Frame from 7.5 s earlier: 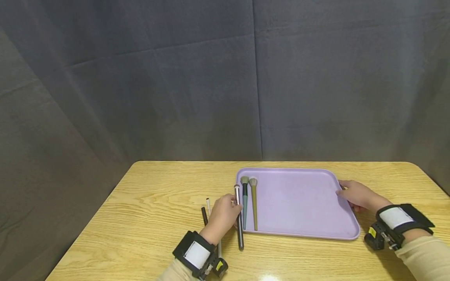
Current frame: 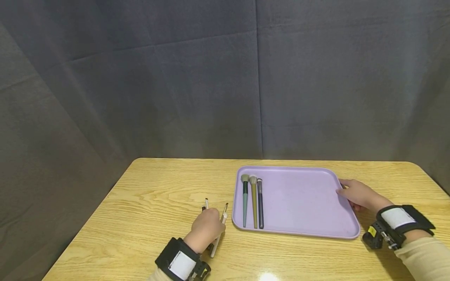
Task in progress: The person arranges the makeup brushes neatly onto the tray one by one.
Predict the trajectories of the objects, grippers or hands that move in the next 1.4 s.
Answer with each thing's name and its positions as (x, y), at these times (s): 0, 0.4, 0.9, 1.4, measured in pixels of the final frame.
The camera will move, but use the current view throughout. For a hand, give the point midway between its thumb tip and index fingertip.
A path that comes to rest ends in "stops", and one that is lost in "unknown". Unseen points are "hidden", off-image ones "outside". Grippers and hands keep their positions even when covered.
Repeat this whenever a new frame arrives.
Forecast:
thin gold makeup brush: (220, 226) (219, 224) (222, 216) hidden
left hand: (221, 222) (222, 221) (226, 213) unknown

